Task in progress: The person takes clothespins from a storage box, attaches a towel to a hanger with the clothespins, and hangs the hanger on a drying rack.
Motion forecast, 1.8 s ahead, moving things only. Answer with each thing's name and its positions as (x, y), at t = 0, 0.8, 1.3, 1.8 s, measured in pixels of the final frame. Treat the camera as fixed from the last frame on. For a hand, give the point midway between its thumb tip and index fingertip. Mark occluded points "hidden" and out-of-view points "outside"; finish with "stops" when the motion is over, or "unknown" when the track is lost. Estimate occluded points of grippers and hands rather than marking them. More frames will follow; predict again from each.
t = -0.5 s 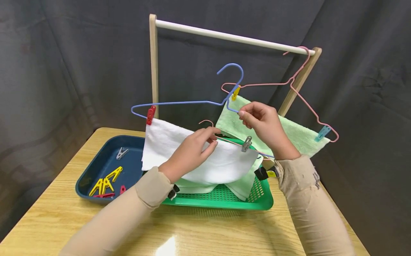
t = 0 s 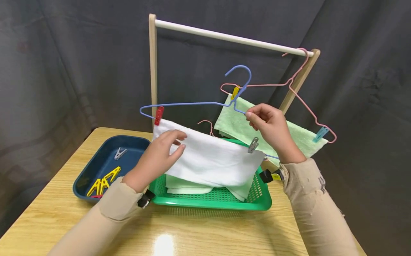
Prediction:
blue wire hanger: (233, 102) (241, 101) (250, 97) (264, 89)
white towel with red and grey clothespins: (207, 159) (214, 158) (220, 156) (224, 150)
left hand: (187, 142) (159, 152) (166, 162) (165, 163)
right hand: (250, 115) (258, 112) (268, 107) (279, 103)

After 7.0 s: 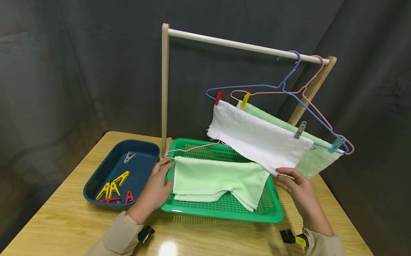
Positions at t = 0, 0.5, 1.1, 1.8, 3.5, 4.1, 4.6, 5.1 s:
left hand: (173, 171) (173, 171) (173, 171) (162, 165) unknown
right hand: (280, 174) (273, 181) (270, 181) stops

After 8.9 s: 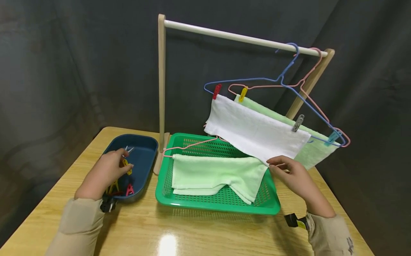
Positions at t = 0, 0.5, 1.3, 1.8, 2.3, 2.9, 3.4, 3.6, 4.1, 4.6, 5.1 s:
pink wire hanger: (217, 137) (217, 137) (218, 138) (218, 138) (218, 138) (218, 137) (221, 133) (223, 132) (224, 129) (223, 122) (235, 99)
light green towel: (218, 174) (218, 174) (217, 174) (216, 174) (216, 175) (216, 178) (215, 178) (216, 177) (216, 170) (219, 169) (232, 156)
yellow clothespin: (127, 167) (131, 165) (133, 166) (133, 166) (133, 167) (133, 167) (132, 166) (132, 166) (133, 164) (134, 163) (134, 160)
right hand: (272, 165) (253, 150) (227, 142) (225, 142) (224, 141) (227, 142) (228, 139) (229, 138) (230, 136) (235, 129) (254, 107)

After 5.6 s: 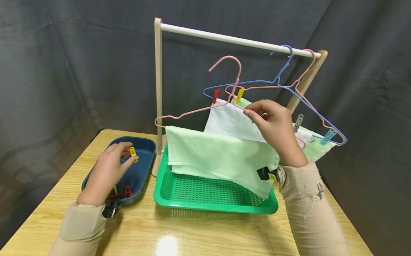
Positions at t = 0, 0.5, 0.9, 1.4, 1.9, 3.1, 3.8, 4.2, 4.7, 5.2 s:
pink wire hanger: (231, 101) (232, 102) (232, 103) (235, 105) (235, 106) (239, 110) (236, 110) (235, 112) (234, 113) (232, 115)
yellow clothespin: (134, 154) (143, 148) (151, 135) (160, 131) (163, 131) (167, 130) (168, 128) (165, 121) (168, 123) (167, 126)
left hand: (135, 153) (142, 150) (149, 137) (158, 133) (162, 133) (167, 130) (168, 128) (165, 124) (171, 126) (169, 126)
right hand: (249, 109) (250, 112) (250, 113) (252, 114) (252, 115) (255, 118) (253, 119) (251, 122) (250, 123) (248, 125)

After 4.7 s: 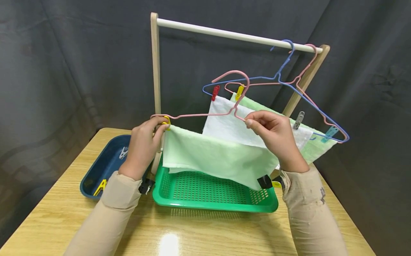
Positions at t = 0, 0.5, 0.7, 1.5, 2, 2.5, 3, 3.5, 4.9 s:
pink wire hanger: (233, 111) (231, 113) (231, 112) (229, 114) (229, 116) (228, 118) (227, 120) (217, 116) (207, 112)
light green towel: (218, 156) (216, 158) (216, 158) (216, 163) (217, 165) (216, 166) (215, 167) (211, 164) (209, 168)
yellow clothespin: (166, 122) (165, 124) (165, 123) (165, 129) (163, 132) (162, 136) (160, 136) (153, 135) (145, 137)
left hand: (169, 124) (167, 124) (166, 123) (153, 125) (158, 127) (158, 130) (156, 130) (147, 131) (138, 130)
right hand: (250, 121) (247, 123) (247, 122) (246, 125) (246, 128) (245, 130) (246, 130) (275, 136) (281, 152)

